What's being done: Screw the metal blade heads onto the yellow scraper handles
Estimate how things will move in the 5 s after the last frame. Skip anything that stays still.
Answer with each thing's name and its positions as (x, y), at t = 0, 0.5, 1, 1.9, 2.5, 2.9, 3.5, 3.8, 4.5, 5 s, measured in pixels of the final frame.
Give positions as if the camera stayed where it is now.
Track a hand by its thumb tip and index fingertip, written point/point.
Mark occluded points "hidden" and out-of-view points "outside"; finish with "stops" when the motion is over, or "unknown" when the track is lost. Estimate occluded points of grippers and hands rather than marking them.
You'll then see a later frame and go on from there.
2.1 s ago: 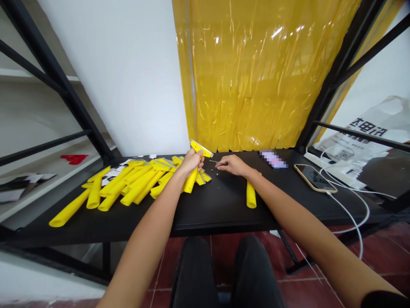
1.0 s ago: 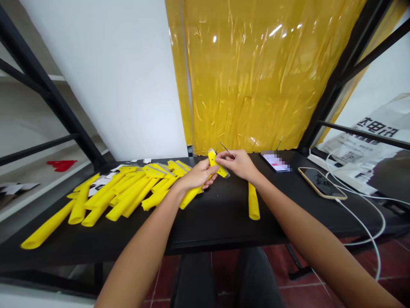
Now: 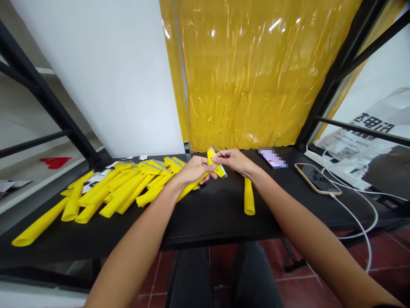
yellow scraper with metal blade: (200, 178) (202, 167) (206, 160) (194, 170) (196, 172) (196, 173) (187, 168) (187, 168) (186, 157) (184, 155)
small screwdriver: (221, 152) (218, 151) (220, 146) (235, 140) (222, 146) (223, 145) (208, 152) (209, 152) (211, 150) (213, 145)
left hand: (219, 167)/(213, 172) (214, 164)/(210, 151) (207, 162)/(208, 157) (207, 156)/(208, 155) (213, 158)/(212, 157) (212, 160)/(213, 158) (198, 151)/(197, 152) (199, 152)/(198, 152) (197, 147)/(197, 152) (194, 145)/(194, 152)
right hand: (211, 161)/(213, 164) (210, 158)/(216, 162) (215, 149)/(217, 162) (221, 144)/(219, 145) (212, 155)/(211, 153) (211, 155)/(212, 148) (215, 157)/(205, 153) (215, 157)/(205, 154) (213, 153)/(213, 152) (215, 149)/(214, 144)

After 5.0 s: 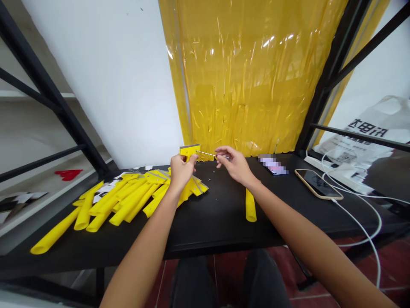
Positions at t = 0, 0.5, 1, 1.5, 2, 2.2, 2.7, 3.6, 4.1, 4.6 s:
yellow scraper with metal blade: (187, 165) (189, 167) (192, 160) (192, 167) (193, 179) (194, 180) (191, 180) (192, 179) (194, 181) (196, 182)
small screwdriver: (213, 155) (214, 157) (215, 152) (217, 156) (217, 160) (215, 162) (214, 163) (217, 159) (220, 161) (223, 166)
left hand: (197, 155)/(196, 162) (199, 156)/(197, 162) (199, 155)/(198, 148) (199, 158)/(199, 158) (201, 163)/(202, 166) (201, 164)/(202, 167) (199, 164)/(200, 167) (200, 163)/(201, 166) (203, 166)/(203, 170) (205, 168)/(204, 172)
right hand: (216, 158)/(215, 154) (215, 160)/(215, 158) (219, 157)/(217, 156) (220, 158)/(222, 156) (218, 161)/(219, 160) (216, 163)/(216, 162) (216, 162)/(216, 164) (219, 160)/(219, 162) (222, 160)/(224, 163) (223, 164)/(226, 170)

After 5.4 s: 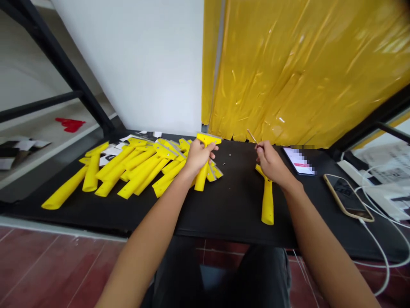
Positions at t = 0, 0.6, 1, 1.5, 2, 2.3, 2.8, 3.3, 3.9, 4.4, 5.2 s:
yellow scraper with metal blade: (204, 161) (208, 163) (209, 165) (206, 166) (207, 162) (211, 162) (215, 169) (215, 174) (218, 170) (206, 161) (209, 162)
small screwdriver: (256, 142) (234, 148) (233, 154) (226, 158) (224, 159) (245, 138) (232, 151) (239, 155) (242, 146) (232, 159) (265, 139)
left hand: (217, 144)/(215, 144) (218, 146)/(216, 147) (221, 149)/(221, 151) (208, 146)/(216, 146) (210, 144)/(210, 145) (221, 145)/(217, 145) (232, 157)/(228, 154) (234, 165)/(231, 164) (227, 168)/(230, 154) (218, 149)/(213, 153) (223, 153)/(218, 154)
right hand: (256, 148)/(253, 149) (229, 154)/(228, 152) (228, 154)/(228, 154) (225, 162)/(223, 160) (221, 162)/(220, 162) (238, 144)/(239, 146) (229, 152)/(228, 153) (229, 157)/(232, 159) (236, 148)/(239, 159) (233, 162)/(230, 159) (245, 146)/(242, 148)

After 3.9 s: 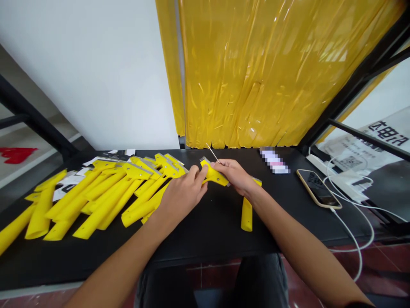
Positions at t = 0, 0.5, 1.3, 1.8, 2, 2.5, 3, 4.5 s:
yellow scraper with metal blade: (195, 187) (182, 179) (184, 181) (191, 188) (190, 188) (192, 187) (194, 185) (185, 187)
small screwdriver: (217, 158) (213, 170) (238, 148) (223, 162) (223, 162) (223, 160) (225, 158) (220, 160)
left hand: (205, 183)/(207, 168) (193, 165)/(189, 170) (198, 169)/(193, 170) (209, 177)/(202, 176) (208, 177)/(202, 177) (207, 177)/(204, 178) (210, 175)/(207, 173) (206, 173)/(202, 181)
right hand: (210, 162)/(216, 171) (213, 174)/(211, 171) (221, 158)/(219, 158) (209, 169)/(209, 170) (209, 169)/(210, 170) (209, 170)/(210, 164) (208, 166)/(210, 161) (206, 172)/(206, 171)

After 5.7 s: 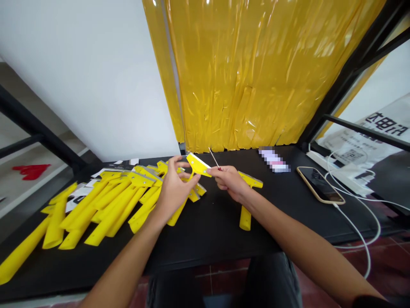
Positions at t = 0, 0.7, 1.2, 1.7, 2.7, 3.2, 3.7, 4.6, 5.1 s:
yellow scraper with metal blade: (187, 187) (188, 187) (180, 189) stops
small screwdriver: (217, 163) (206, 164) (211, 167) (209, 169) (208, 168) (207, 171) stops
left hand: (200, 175)/(188, 159) (199, 178)/(202, 176) (192, 169)/(186, 167) stops
right hand: (205, 172)/(209, 176) (207, 167)/(208, 178) (211, 170)/(205, 168) (210, 171)/(205, 170) (210, 172)/(204, 170) (208, 174)/(201, 171) (206, 177)/(201, 173) stops

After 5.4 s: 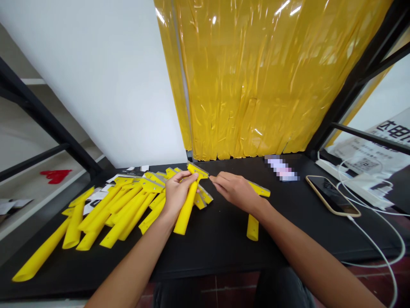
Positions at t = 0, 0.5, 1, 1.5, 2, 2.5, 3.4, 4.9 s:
small screwdriver: (212, 179) (212, 180) (215, 175) (217, 176) (216, 173) (217, 172) (219, 175) (221, 175)
right hand: (215, 185)/(210, 183) (215, 186)/(210, 183) (218, 179)/(212, 174) (221, 175)/(219, 175) (220, 177)/(217, 173) (221, 175)/(218, 172) (222, 173)/(221, 176) (221, 169)/(228, 181)

